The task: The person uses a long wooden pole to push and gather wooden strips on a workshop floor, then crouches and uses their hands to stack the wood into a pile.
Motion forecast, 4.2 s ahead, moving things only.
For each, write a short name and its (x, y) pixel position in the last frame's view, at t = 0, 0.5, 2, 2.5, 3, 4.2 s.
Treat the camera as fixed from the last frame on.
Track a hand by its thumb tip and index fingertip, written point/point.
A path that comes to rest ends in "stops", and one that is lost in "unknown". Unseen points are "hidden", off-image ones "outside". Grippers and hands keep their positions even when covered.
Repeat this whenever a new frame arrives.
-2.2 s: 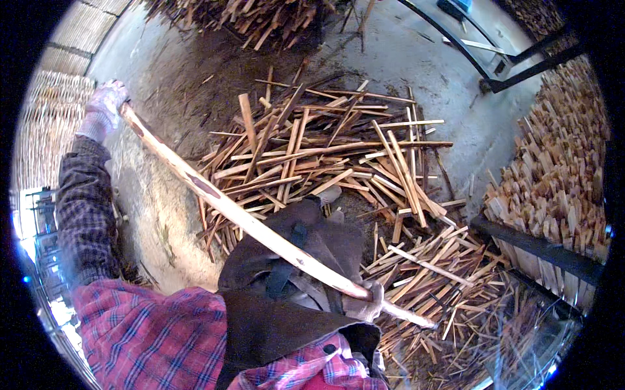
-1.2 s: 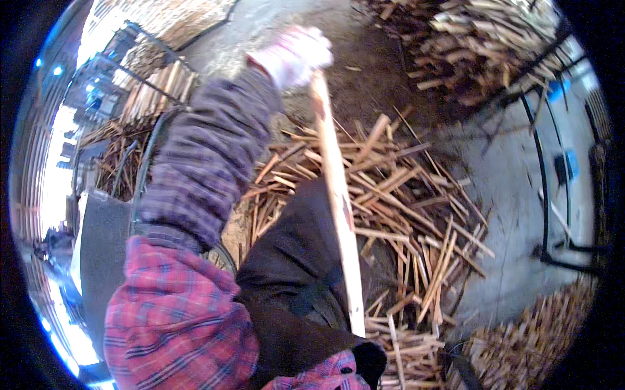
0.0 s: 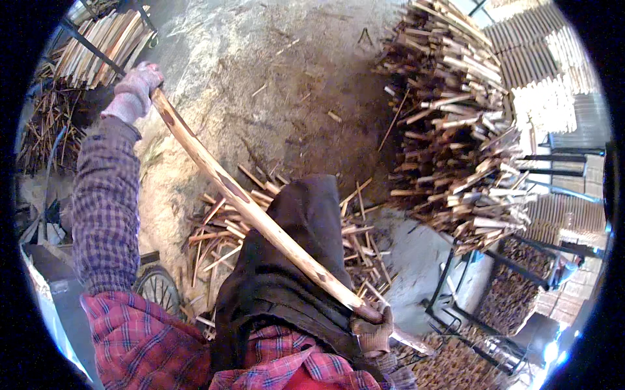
pitchfork with long wooden handle: (278, 237) (269, 160) (201, 133) (131, 144) (87, 51) (104, 34)
left hand: (148, 90)/(155, 84) (193, 61)/(193, 59) unknown
right hand: (392, 307)/(372, 303) (360, 215)/(347, 214) (166, 39)/(168, 43) (130, 53)/(130, 54) (118, 4)/(117, 4) (109, 22)/(113, 20)

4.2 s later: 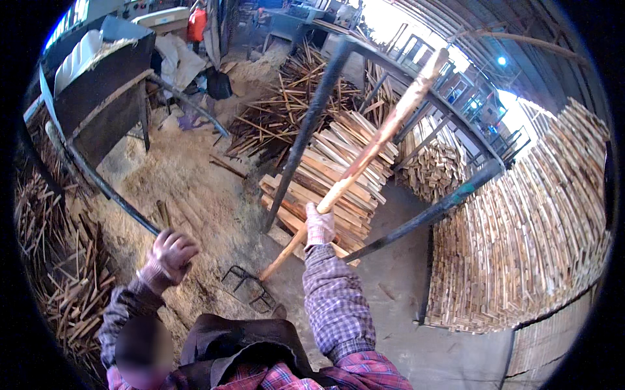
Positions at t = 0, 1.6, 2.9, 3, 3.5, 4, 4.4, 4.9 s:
pitchfork with long wooden handle: (350, 175) (324, 224) (324, 224) hidden hidden hidden hidden hidden
bunch of reddish bark-covered wood slabs: hidden hidden (83, 275) (83, 275) (83, 275) (88, 274) (102, 283) (98, 276)
thin pale-edged wood strip: hidden hidden hidden hidden hidden hidden (92, 372) (106, 347)
left hand: (189, 267)/(195, 254) outside outside outside (84, 348)/(87, 360) (90, 353)/(90, 355) (109, 375)/(109, 379) (116, 338)/(118, 342)
right hand: (309, 204)/(319, 208) (316, 314)/(316, 317) (142, 346)/(158, 341) (128, 331)/(142, 325) (114, 263)/(119, 264) (98, 267)/(100, 266) (130, 284)/(134, 281) (134, 282)/(137, 277)

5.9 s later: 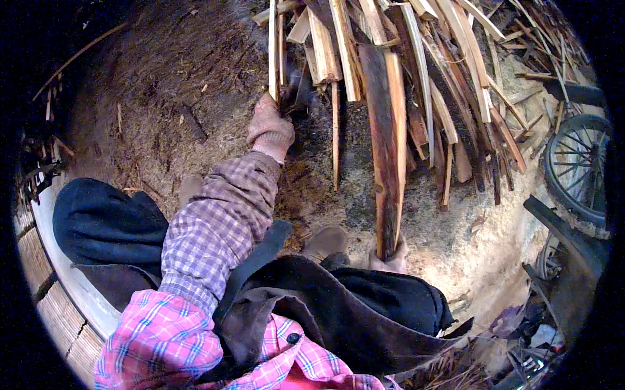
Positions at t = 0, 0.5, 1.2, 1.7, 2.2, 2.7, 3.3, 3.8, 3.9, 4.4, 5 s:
bunch of reddish bark-covered wood slabs: (387, 141) (403, 125) (515, 91) (457, 86) (462, 104) (461, 107) (449, 95) (448, 92) (444, 85) (444, 80) (434, 94)
thin pale-edged wood strip: (273, 49) (250, 45) (209, 16) outside outside outside outside outside outside outside outside
dark brown bark strip: (283, 51) (261, 42) (219, 65) (374, 111) stops
left hand: (290, 115)/(276, 103) (243, 125)/(232, 104) (225, 43)/(220, 31) outside (280, 6)/outside outside outside outside outside outside (276, 31)/(290, 16)
right hand: (375, 248)/(396, 232) (391, 238)/(418, 225) (443, 173)/(479, 167) (426, 169)/(459, 159) (414, 170)/(447, 162) (416, 172)/(448, 158) (416, 176)/(446, 155) (411, 176)/(442, 155) (410, 179)/(441, 160) (406, 179)/(437, 165) (386, 182)/(415, 168)

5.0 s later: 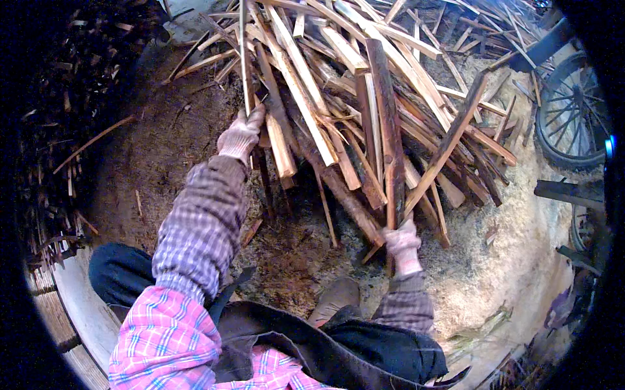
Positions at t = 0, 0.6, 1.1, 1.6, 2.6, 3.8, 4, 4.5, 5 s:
bunch of reddish bark-covered wood slabs: (391, 136) (424, 153) (382, 147) (378, 147) (276, 151) (286, 159) (305, 155) (287, 167) (269, 175)
thin pale-edged wood strip: (246, 58) (267, 119) (267, 119) (267, 119) hidden hidden hidden hidden hidden
bunch of tan split wood strips: hidden hidden hidden hidden (325, 55) (333, 29) (380, 20) (469, 138) (409, 134)
left hand: (250, 123)/(258, 107) (235, 140)/(246, 143) (255, 149)/(257, 139) (247, 146)/(251, 137) (253, 136)/(248, 131) (252, 138)/(250, 132) (260, 130)/(260, 126) (240, 127)/(245, 126) (231, 120)/(239, 124)
right hand: (380, 228)/(406, 206) (396, 257)/(416, 240) (380, 241)/(404, 221) (372, 241)/(396, 218) (306, 164)/(351, 119) (384, 43)/(390, 31) (436, 23)/(432, 12) (475, 219)/(503, 179) (438, 201)/(464, 159)

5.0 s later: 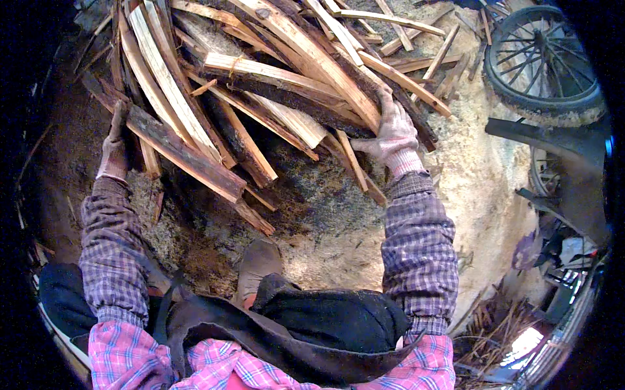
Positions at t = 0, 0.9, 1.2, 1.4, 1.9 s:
bunch of reddish bark-covered wood slabs: (166, 142) (179, 156) (181, 165) (207, 194) (207, 195)
bunch of tan split wood strips: (308, 66) (296, 80) (310, 78) (317, 88) (244, 78)
left hand: (117, 97)/(132, 98) (134, 122)/(151, 117) (136, 142)/(153, 134) (171, 175)/(177, 168) (163, 172)/(177, 161)
right hand: (359, 141)/(386, 89) (353, 159)/(382, 109) (343, 176)/(369, 134) (345, 185)/(365, 143) (313, 172)/(333, 110)

